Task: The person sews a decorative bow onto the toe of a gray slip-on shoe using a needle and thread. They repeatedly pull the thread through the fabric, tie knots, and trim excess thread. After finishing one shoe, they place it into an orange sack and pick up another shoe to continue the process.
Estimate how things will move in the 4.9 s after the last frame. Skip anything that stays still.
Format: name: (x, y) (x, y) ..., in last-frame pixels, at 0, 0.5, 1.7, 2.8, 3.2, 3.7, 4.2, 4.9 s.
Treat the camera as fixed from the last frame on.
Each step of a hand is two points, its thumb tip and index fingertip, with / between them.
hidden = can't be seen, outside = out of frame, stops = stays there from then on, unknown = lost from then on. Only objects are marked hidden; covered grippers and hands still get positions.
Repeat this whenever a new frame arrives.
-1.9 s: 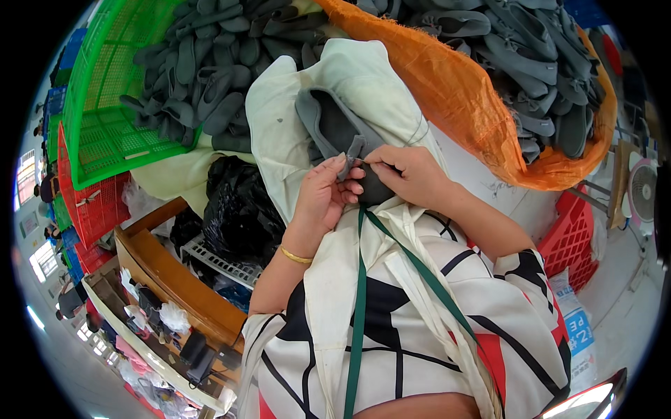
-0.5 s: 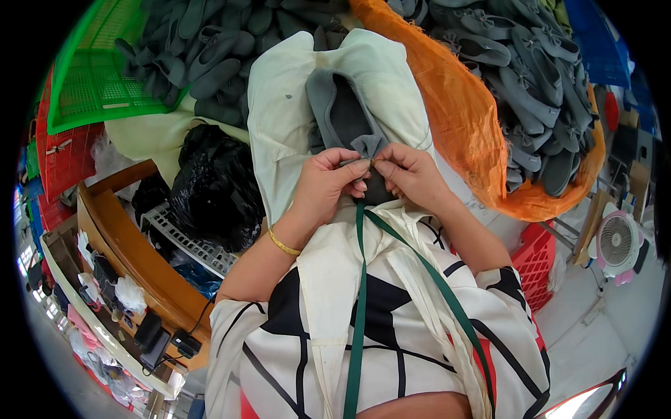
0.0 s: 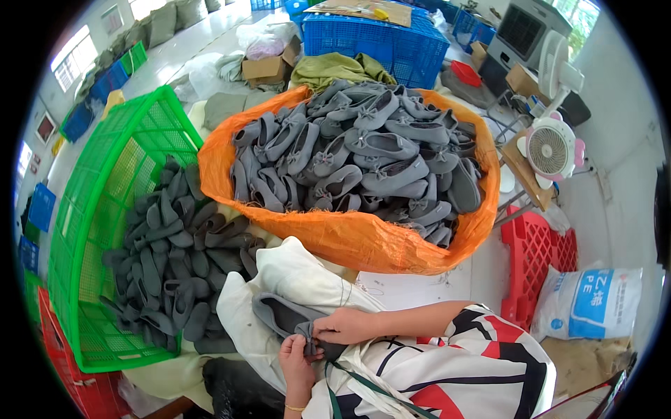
gray fabric bow: (306, 335) (297, 330) (309, 329) (303, 333) (302, 335) (298, 348) (307, 348) (320, 348)
left hand: (299, 337)/(305, 339) (291, 333)/(292, 336) (308, 339)/(307, 337) (302, 342)/(301, 344) (303, 342)/(304, 343) (308, 340)/(305, 340) (315, 350)/(313, 347) (317, 355)/(312, 351)
right hand: (322, 338)/(319, 336) (307, 339)/(307, 339) (318, 335)/(316, 337) (300, 339)/(302, 329) (299, 340)/(296, 329) (304, 340)/(311, 332) (301, 351)/(295, 346) (438, 126)/(432, 131)

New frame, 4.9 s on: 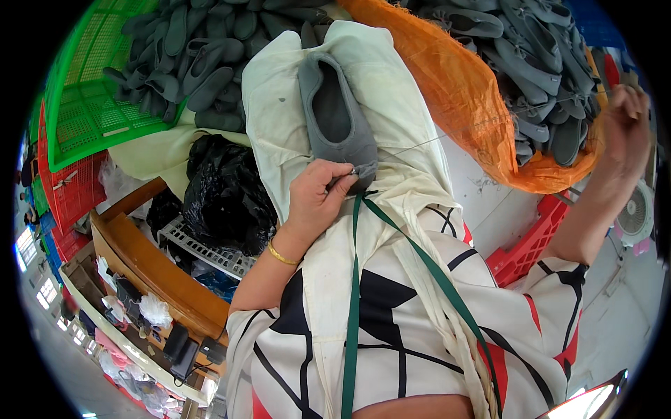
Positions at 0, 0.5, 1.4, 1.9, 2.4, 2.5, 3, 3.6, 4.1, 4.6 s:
gray fabric bow: (361, 172) (362, 168) (350, 160) (355, 165) (353, 166) (348, 162) (347, 175) stops
sewing needle with thread: hidden hidden (344, 127) (350, 108) (358, 119) (359, 124) (367, 153) (366, 137) (338, 156) (343, 164)
left hand: (352, 178)/(348, 170) (354, 174)/(353, 165) (347, 169)/(344, 155) (352, 172)/(349, 164) (349, 171)/(345, 164) (340, 169)/(338, 163) (336, 184)/(332, 174) (330, 186)/(334, 178) (329, 184)/(333, 171) (332, 190)/(337, 173)

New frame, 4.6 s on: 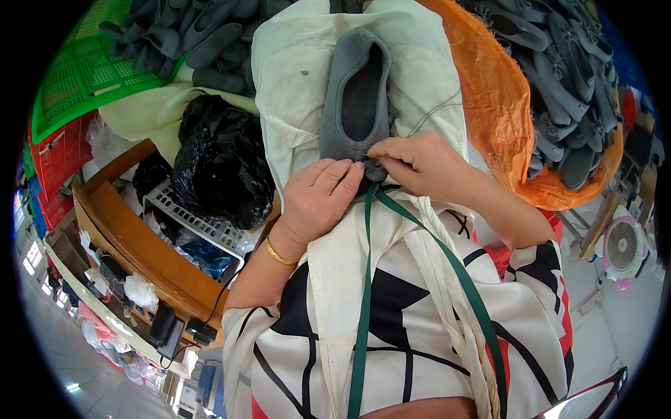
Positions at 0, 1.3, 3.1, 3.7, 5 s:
gray fabric bow: (371, 169) (372, 169) (368, 163) (356, 164) hidden
left hand: (350, 183)/(359, 166) (352, 179)/(361, 167) (353, 169)/(355, 159) (346, 169)/(342, 160) (353, 172)/(351, 163)
right hand: (388, 162)/(376, 154) (373, 159)/(372, 152) unknown

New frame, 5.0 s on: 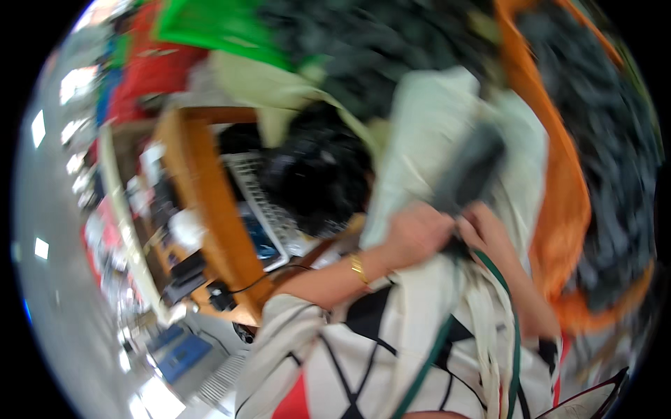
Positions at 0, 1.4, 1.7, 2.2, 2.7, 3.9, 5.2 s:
gray fabric bow: hidden hidden hidden (461, 230) (457, 230) (449, 218) (446, 151)
sewing needle with thread: hidden hidden hidden hidden hidden (480, 183) (449, 148)
left hand: (444, 232)/(448, 224) (448, 236)/(453, 229) (450, 238)/(452, 232) (446, 232)/(454, 223) (441, 230)/(450, 222) (440, 238)/(417, 221) (441, 159)/(437, 148)
right hand: (460, 224)/(466, 219) (461, 214)/(465, 213) (462, 183)/(464, 186) (651, 150)/(647, 148) unknown

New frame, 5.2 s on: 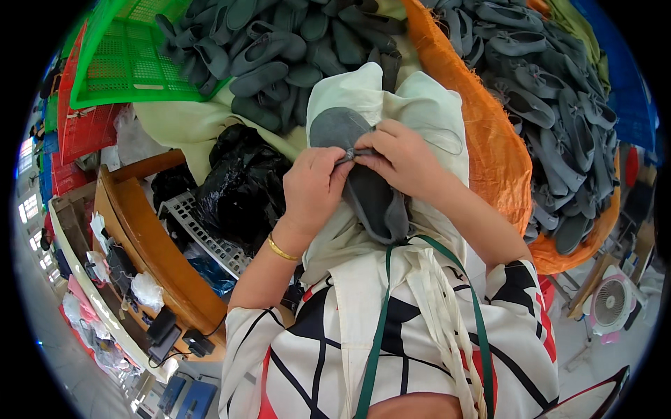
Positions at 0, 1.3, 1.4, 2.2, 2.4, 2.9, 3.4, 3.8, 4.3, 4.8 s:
gray fabric bow: (351, 154) (344, 148) (342, 148) (354, 145) (358, 142) (334, 138) (332, 141) (331, 141) stops
sewing needle with thread: (354, 150) (398, 150) (400, 152) (451, 192) (426, 181) (358, 154) (353, 153) (351, 152) (347, 154) (344, 152)
left hand: (349, 163)/(342, 153) (343, 135)/(339, 147) (342, 136)/(338, 148) (356, 155)/(348, 143) (372, 156)/(344, 144) (338, 141)/(333, 144) (341, 141)/(331, 150) (340, 142)/(333, 150) (334, 143)/(333, 151) (332, 144)/(332, 151)
right hand: (364, 158)/(361, 142) (437, 123)/(438, 152) (444, 130)/(445, 160) (457, 189)/(455, 188) (478, 207)/(479, 206) (373, 168)/(371, 164) (367, 165)/(366, 159) (368, 165)/(365, 158) (360, 164)/(359, 158) (362, 160)/(358, 155)

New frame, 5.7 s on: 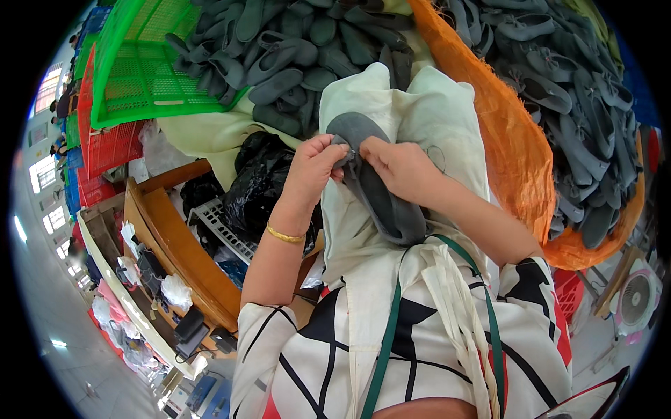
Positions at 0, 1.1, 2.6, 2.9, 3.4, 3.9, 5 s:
gray slip-on shoe: (375, 182) (378, 181) (383, 179) (381, 180) (376, 188) (385, 215) (401, 231)
sewing needle with thread: (354, 152) (353, 99) hidden (378, 98) (411, 121) hidden (434, 207)
left hand: (344, 145)/(350, 149) (353, 142)/(351, 149) (368, 164)/(363, 128) (369, 162)/(346, 133) (367, 150)/(368, 137) (390, 177)/(388, 171) (418, 192)/(413, 197)
right hand: (372, 157)/(368, 153) (354, 84)/(354, 95) (390, 119)/(398, 117) (382, 82)/(376, 95) (410, 107)/(408, 136) (442, 204)/(443, 230) (532, 218)/(529, 213)

